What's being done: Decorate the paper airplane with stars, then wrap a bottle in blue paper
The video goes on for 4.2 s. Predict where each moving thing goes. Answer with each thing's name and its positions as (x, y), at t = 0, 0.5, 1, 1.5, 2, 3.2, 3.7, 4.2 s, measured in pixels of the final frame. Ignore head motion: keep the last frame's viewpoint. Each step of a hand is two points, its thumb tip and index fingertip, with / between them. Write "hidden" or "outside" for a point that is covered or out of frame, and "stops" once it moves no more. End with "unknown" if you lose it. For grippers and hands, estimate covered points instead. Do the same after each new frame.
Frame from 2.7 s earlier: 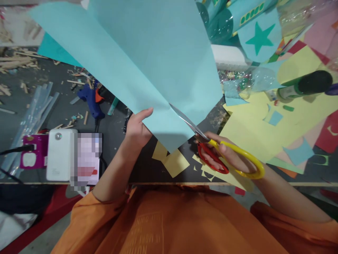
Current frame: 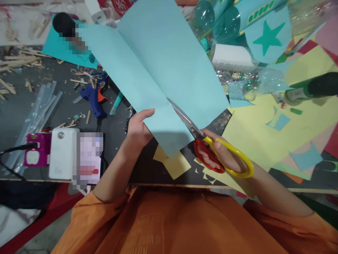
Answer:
large light blue paper sheet: hidden (169, 81) (172, 80) (171, 79) (172, 77) (175, 79) (180, 89) (180, 89)
right hand: (213, 142)/(198, 147) (228, 150)/(203, 155) (234, 147)/(196, 149) (223, 145)/(197, 152) (214, 148)/(195, 151) (229, 143)/(193, 146) unknown

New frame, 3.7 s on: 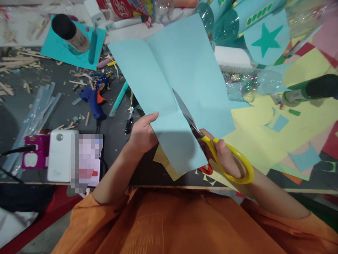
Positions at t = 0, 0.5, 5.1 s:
large light blue paper sheet: (180, 90) (180, 90) (189, 102)
left hand: (156, 112)/(168, 108) (155, 111)/(168, 105) (154, 108)/(146, 96)

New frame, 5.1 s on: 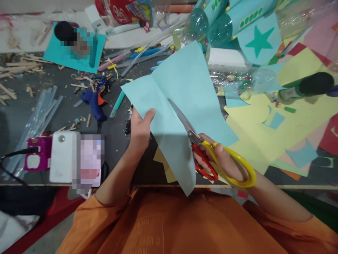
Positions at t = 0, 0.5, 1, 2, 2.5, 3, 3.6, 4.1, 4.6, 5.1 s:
scissors with red and yellow handles: (201, 143) (201, 141) (202, 141) (195, 133) (194, 133) (193, 127) (191, 125) (192, 125) (192, 125) (203, 112)
large light blue paper sheet: (187, 102) (188, 102) (193, 104) (198, 102) (199, 102) (203, 101) (202, 101) (203, 101) (211, 116) (211, 116)
light blue paper strip: hidden hidden hidden hidden hidden hidden hidden hidden (169, 129) (125, 129)
left hand: (153, 108)/(145, 97) (154, 107)/(148, 99) (161, 109)/(151, 103) (166, 113)/(156, 106) (167, 113)/(155, 106) (169, 117)/(156, 108) (168, 116)/(156, 108) (168, 116)/(158, 107) (168, 115)/(157, 108) (119, 99)/(135, 101)
right hand: (217, 145)/(198, 155) (210, 146)/(196, 153) (214, 147)/(196, 152) (204, 133)/(194, 144) (200, 137)/(191, 143) (210, 125)/(190, 138) (199, 120)/(189, 135) (197, 123)/(191, 133) (197, 123)/(191, 134) (207, 107)/(193, 114)

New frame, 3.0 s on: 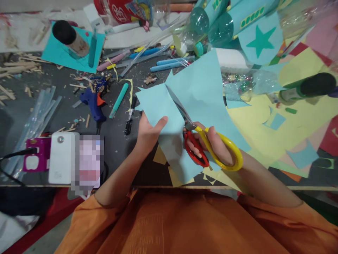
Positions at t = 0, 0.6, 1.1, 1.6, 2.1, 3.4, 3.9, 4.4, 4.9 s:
scissors with red and yellow handles: (193, 128) (191, 126) (192, 126) (192, 126) (203, 113) (162, 121) (161, 124) (153, 124) (156, 125)
large light blue paper sheet: (203, 102) (203, 102) (204, 102) (211, 117) stops
light blue paper strip: hidden hidden hidden (169, 130) (125, 130) (172, 146) stops
clear plastic bottle with white cap: (249, 83) (249, 83) (249, 83) (249, 83) (249, 83) (249, 83) (249, 83) (249, 83) (264, 28)
small yellow paper square: (175, 179) (175, 179) (175, 179) (175, 179) (175, 179) (203, 189) (199, 183) (188, 129) (188, 129)
left hand: (169, 118)/(156, 108) (168, 116)/(156, 108) (168, 117)/(157, 108) (168, 116)/(156, 108) (118, 100)/(134, 102) (162, 112)/(157, 100) (160, 115)/(158, 100) (152, 115)/(150, 101) (155, 114)/(151, 101)
right hand: (210, 127)/(190, 139) (199, 122)/(190, 136) (197, 124)/(191, 134) (197, 124)/(191, 135) (207, 108)/(194, 115) (193, 175)/(190, 167) (198, 175)/(204, 180) (228, 95)/(231, 73) (241, 74)/(263, 49)

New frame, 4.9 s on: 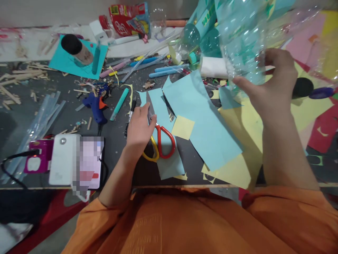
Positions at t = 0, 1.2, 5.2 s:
scissors with red and yellow handles: (155, 127) (161, 144) (161, 144)
large light blue paper sheet: (203, 120) (206, 117) (209, 112)
clear plastic bottle with white cap: (242, 42) (151, 93) (184, 98)
left hand: (153, 116)/(150, 105) (149, 108)/(148, 96) (171, 113)/(165, 93)
right hand: (230, 79)/(247, 58) (215, 106)/(218, 104) unknown

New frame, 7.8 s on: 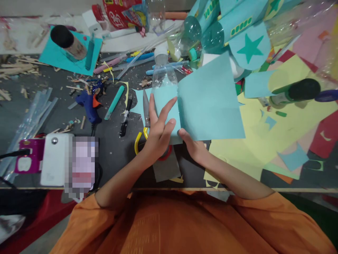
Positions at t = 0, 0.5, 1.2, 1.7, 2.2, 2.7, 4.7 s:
large light blue paper sheet: (201, 106) (202, 98) (199, 96) (193, 96) (188, 98) (179, 105) (179, 104)
clear plastic bottle with white cap: (165, 97) (166, 97) (164, 101) (165, 99) (165, 99) (165, 100) (173, 90)
left hand: (175, 123)/(176, 100) (182, 132)/(180, 103) (189, 131)/(186, 110) (194, 125)/(188, 110) (185, 124)/(185, 113) (190, 129)/(183, 111) (189, 133)/(186, 112)
right hand: (180, 129)/(169, 114) (183, 120)/(178, 112) (189, 112)/(184, 105) (190, 112)/(183, 117) (190, 114)/(180, 111) (192, 118)/(180, 103) unknown

